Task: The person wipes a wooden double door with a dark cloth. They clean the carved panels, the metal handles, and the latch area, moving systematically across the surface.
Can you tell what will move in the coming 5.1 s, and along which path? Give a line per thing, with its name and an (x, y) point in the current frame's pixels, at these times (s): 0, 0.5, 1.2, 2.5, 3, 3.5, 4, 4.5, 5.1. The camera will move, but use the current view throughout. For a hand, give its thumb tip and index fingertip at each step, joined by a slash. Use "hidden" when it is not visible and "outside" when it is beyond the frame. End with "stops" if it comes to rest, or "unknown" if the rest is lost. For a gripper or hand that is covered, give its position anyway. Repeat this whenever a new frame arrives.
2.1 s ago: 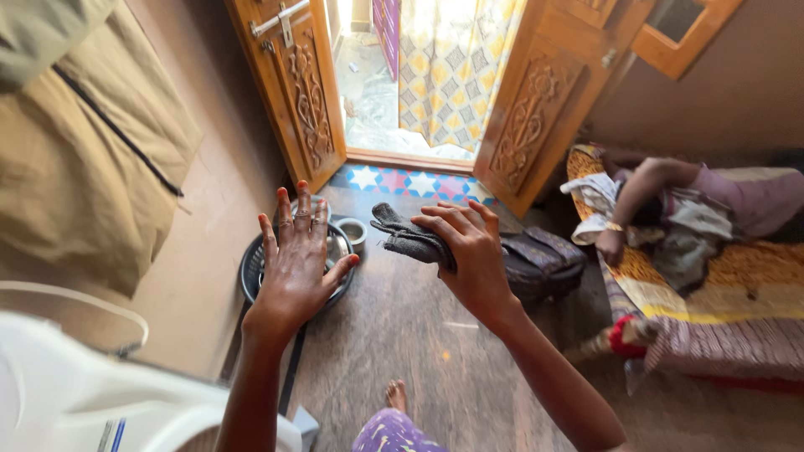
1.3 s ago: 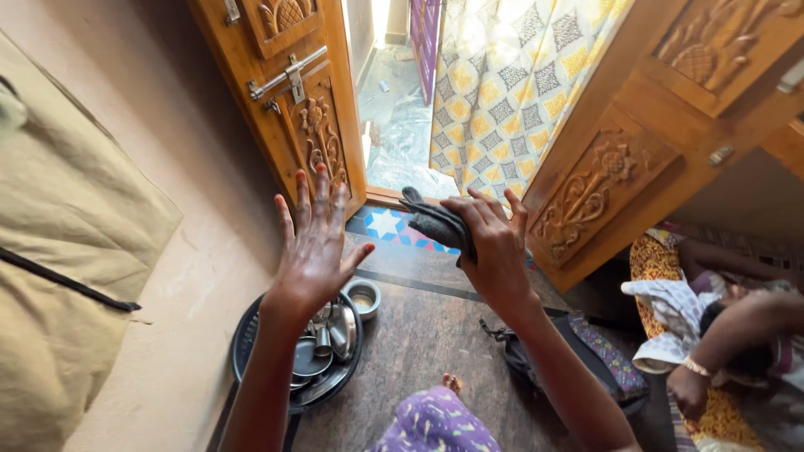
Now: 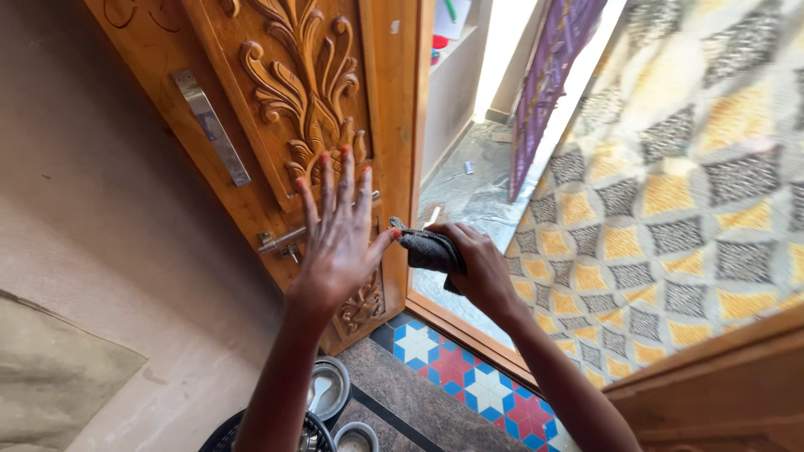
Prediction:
dark grey cloth: (430, 250) (427, 22) (383, 74) hidden outside outside outside outside (249, 41)
carved wooden door leaf with sliding bolt: (317, 157) (317, 157) (317, 157) (317, 157) (319, 151) (311, 145) (315, 146) (320, 141) (318, 139)
left hand: (398, 229)/(362, 164) (366, 108)/(315, 31) (223, 51)/(163, 20) (207, 156)/(155, 141) (214, 168)/(161, 146) (214, 176)/(161, 148) (202, 178)/(162, 162) (208, 175)/(159, 183) (199, 172)/(156, 179)
right hand: (446, 266)/(429, 230) (442, 29)/outside (368, 125)/(360, 90) unknown

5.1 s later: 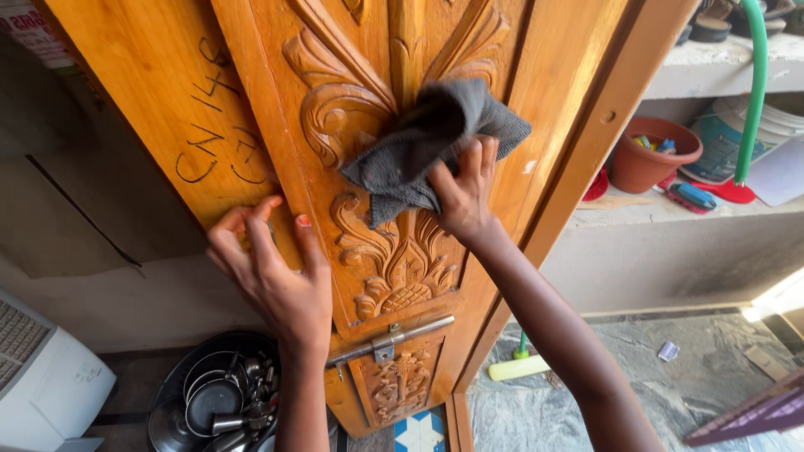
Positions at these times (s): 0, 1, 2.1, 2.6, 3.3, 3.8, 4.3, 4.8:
dark grey cloth: (433, 148) (461, 14) (510, 106) (523, 34) (471, 78) (476, 60) (438, 130) outside
carved wooden door leaf with sliding bolt: (396, 257) (404, 279) (511, 262) (547, 253) (565, 249) (568, 244) (566, 235) (568, 235)
left hand: (302, 217)/(274, 203) (300, 251)/(257, 251) (387, 240)/(366, 262) (440, 244)/(423, 252) (458, 257)/(451, 274) (468, 253)/(463, 273) (480, 257)/(483, 280) (484, 257)/(482, 277)
right hand: (410, 182)/(418, 157) (484, 34)/outside (486, 144)/(509, 97) (497, 76)/(533, 17) (446, 111)/(483, 51) (454, 94)/(489, 30) (435, 162)/(438, 113) (447, 46)/outside

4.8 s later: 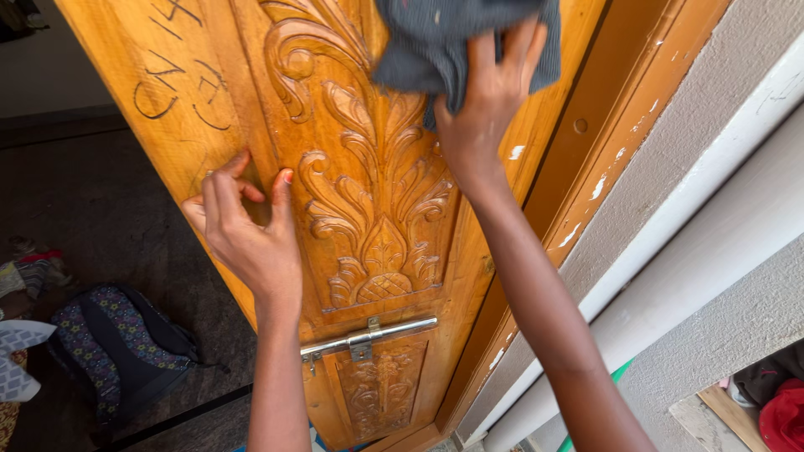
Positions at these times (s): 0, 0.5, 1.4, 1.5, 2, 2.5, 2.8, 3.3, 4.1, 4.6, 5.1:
dark grey cloth: (459, 40) (477, 88) (364, 142) (355, 80) (357, 183) (365, 219) (357, 207) (264, 16) outside (277, 105) (258, 26)
carved wooden door leaf with sliding bolt: (373, 247) (372, 250) (367, 251) (366, 254) (363, 254) (358, 254) (358, 254) (352, 258) (343, 257) (335, 259) (340, 253)
left hand: (289, 177)/(249, 158) (295, 183)/(259, 165) (287, 205)/(257, 182) (295, 191)/(258, 183) (259, 188)/(265, 183) (270, 194)/(267, 186) (266, 198)/(262, 184) (259, 199)/(259, 192) (269, 211)/(265, 199) (275, 219)/(258, 204) (270, 217)/(255, 196)
right hand: (452, 84)/(479, 14) (470, 110)/(512, 74) (337, 177)/(354, 155) (327, 126)/(341, 99) (323, 231)/(345, 210) (344, 239)/(344, 236) (346, 224)/(331, 215) (253, 39)/outside (225, 15)/outside (241, 166)/(233, 142) (235, 108)/(206, 73)

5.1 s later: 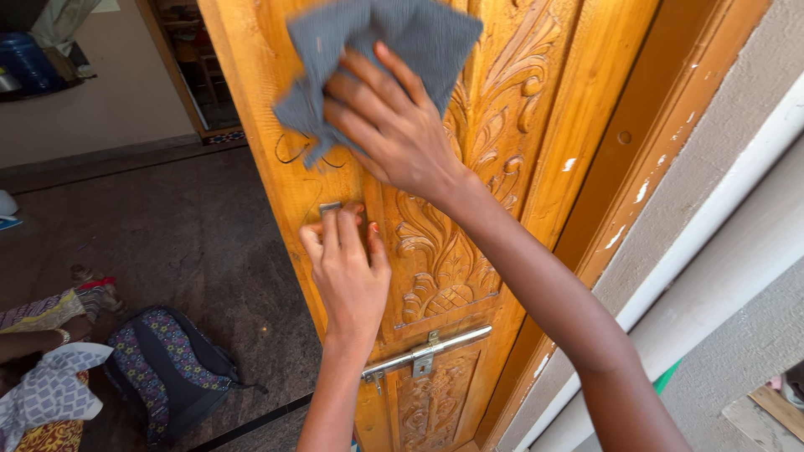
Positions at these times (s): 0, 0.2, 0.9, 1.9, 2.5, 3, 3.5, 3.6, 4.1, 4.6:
dark grey cloth: (374, 63) (380, 58) (411, 21) hidden (566, 111) (608, 72) outside outside outside outside
carved wooden door leaf with sliding bolt: (440, 257) (440, 257) (446, 256) (455, 256) (464, 249) (466, 244) (467, 239) stops
left hand: (372, 229)/(361, 211) (373, 228)/(361, 207) (381, 227)/(368, 210) (382, 217)/(364, 211) (419, 175)/(353, 145) (426, 172)/(385, 146) (424, 171)/(392, 147) (424, 169)/(378, 149) (420, 171)/(387, 149) (422, 167)/(387, 148)
right hand: (348, 134)/(330, 106) (347, 123)/(332, 96) (407, 30)/(399, 9) unknown

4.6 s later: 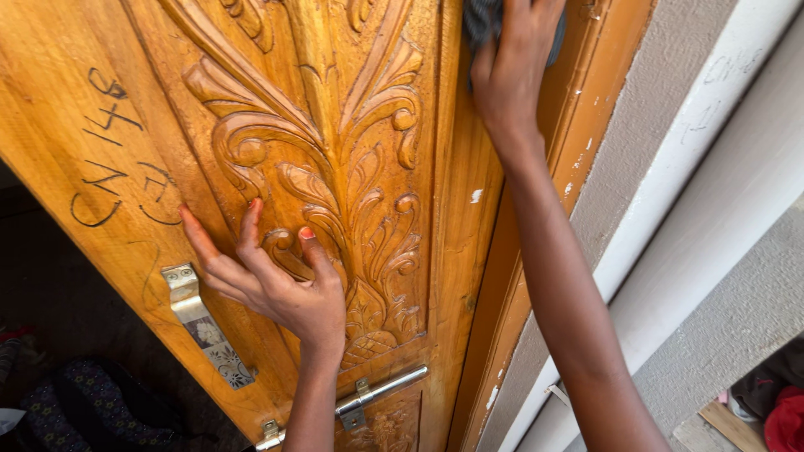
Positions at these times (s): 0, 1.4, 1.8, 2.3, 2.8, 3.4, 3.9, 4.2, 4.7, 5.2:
dark grey cloth: (502, 23) (474, 26) (458, 116) (492, 13) (484, 115) (477, 200) (505, 48) (469, 82) (462, 110) (406, 214)
carved wooden door leaf without sliding bolt: hidden hidden hidden hidden (41, 407) (41, 407) (41, 407) (41, 407) (41, 407) (6, 393)
left hand: (301, 224)/(261, 206) (301, 224)/(257, 209) (298, 224)/(258, 211) (303, 223)/(262, 208) (306, 221)/(263, 205) (292, 221)/(250, 209) (296, 235)/(246, 215) (299, 251)/(245, 227) (205, 284)/(175, 284) (134, 280)/(73, 276)
right hand: (501, 50)/outside (447, 20)/outside (444, 167)/(446, 130) (463, 28)/outside unknown

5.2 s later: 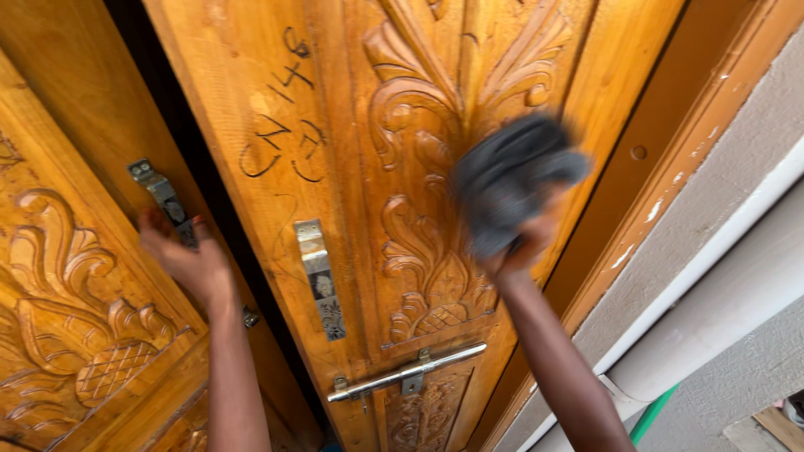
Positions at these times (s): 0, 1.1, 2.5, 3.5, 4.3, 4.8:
dark grey cloth: (515, 178) (390, 331) (418, 369) (426, 379) (427, 378) (412, 390)
carved wooden door leaf without sliding bolt: (107, 314) (36, 368) (73, 384) (90, 374) (97, 364) (97, 364)
left hand: (197, 220)/(141, 207) (212, 260)/(214, 253) (242, 327)/(230, 307) (249, 347)/(225, 319) (329, 302)/(330, 282) (338, 300)/(337, 284)
right hand: (480, 202)/(477, 179) (367, 354)/(353, 327) (402, 354)/(412, 350) (408, 359)/(422, 370) (408, 360)/(426, 374) (391, 375)/(405, 378)

